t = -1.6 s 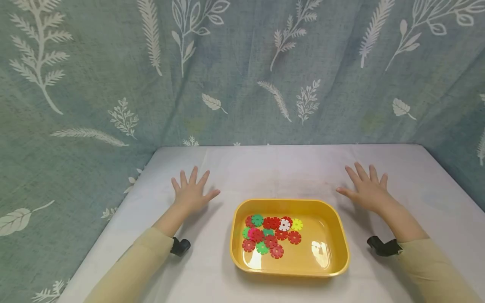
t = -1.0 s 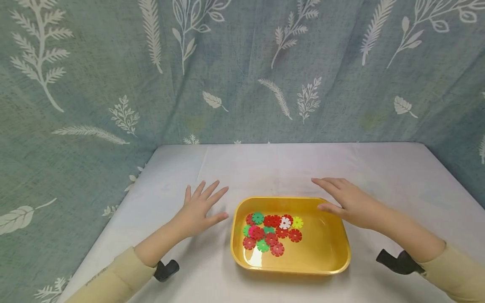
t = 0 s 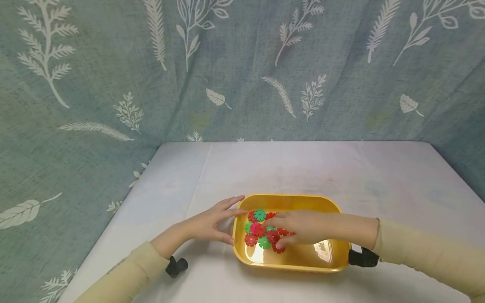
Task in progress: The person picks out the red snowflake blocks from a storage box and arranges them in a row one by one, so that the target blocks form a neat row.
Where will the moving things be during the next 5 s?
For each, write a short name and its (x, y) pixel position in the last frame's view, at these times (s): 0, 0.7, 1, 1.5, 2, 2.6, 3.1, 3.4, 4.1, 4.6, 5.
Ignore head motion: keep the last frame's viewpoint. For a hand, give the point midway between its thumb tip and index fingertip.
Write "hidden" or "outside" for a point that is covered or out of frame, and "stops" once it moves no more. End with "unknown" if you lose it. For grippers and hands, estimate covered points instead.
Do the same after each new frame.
red snowflake block: (251, 240) (251, 240) (251, 240) (255, 241) (255, 243) (255, 240) (256, 214) (254, 182) (257, 151) (256, 156) (257, 165)
right hand: (260, 236) (245, 242) (242, 243) (246, 245) (246, 246) (245, 241) (247, 217) (244, 186) (246, 153) (246, 157) (247, 164)

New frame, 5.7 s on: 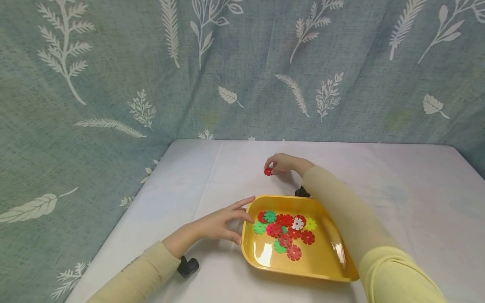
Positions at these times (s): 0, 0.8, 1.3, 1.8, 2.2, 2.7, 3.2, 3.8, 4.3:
red snowflake block: (275, 231) (275, 231) (275, 231) (275, 231) (275, 231) (274, 231) (273, 231) (275, 229) (281, 216)
right hand: (259, 171) (262, 163) (263, 162) (266, 207) (262, 227) (263, 231) (263, 233) (264, 232) (269, 217)

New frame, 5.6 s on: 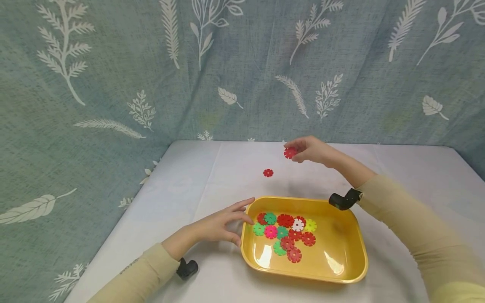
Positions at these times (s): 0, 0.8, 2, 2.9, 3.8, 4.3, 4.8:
red snowflake block: (290, 152) (284, 153) (281, 173) stops
right hand: (278, 154) (273, 155) (270, 174) (272, 167) (268, 194) (255, 217) (253, 224)

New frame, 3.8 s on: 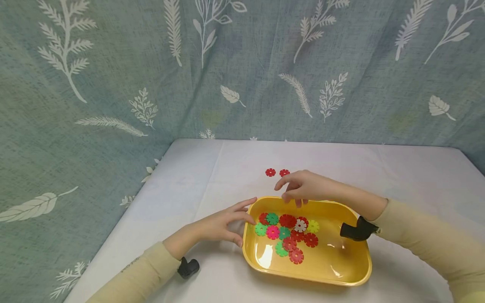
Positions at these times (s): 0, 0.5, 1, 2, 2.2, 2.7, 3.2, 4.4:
red snowflake block: (264, 218) (264, 218) (264, 224) (265, 233) (267, 233) (274, 208) (286, 174) (301, 152)
right hand: (270, 195) (257, 218) (255, 225) (254, 234) (255, 233) (262, 207) (275, 174) (291, 152)

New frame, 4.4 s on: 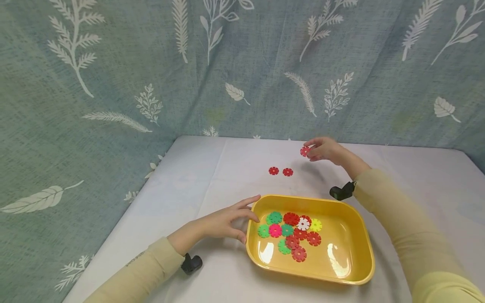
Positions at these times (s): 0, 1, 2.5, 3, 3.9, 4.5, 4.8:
red snowflake block: (305, 151) (303, 172) stops
right hand: (295, 151) (294, 171) (291, 174) (294, 169) (291, 185) (289, 246) (292, 256)

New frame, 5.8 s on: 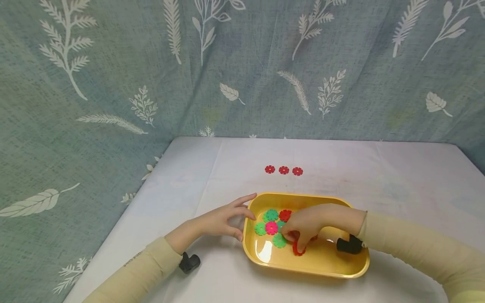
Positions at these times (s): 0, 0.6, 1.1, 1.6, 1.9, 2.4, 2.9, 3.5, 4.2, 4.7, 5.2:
red snowflake block: (299, 248) (297, 237) (294, 219) (305, 183) (313, 161) (323, 153) (317, 166) (312, 171) stops
right hand: (288, 245) (284, 238) (283, 220) (294, 185) (303, 162) (312, 152) (306, 165) (304, 171) (303, 172) (310, 161) (309, 161)

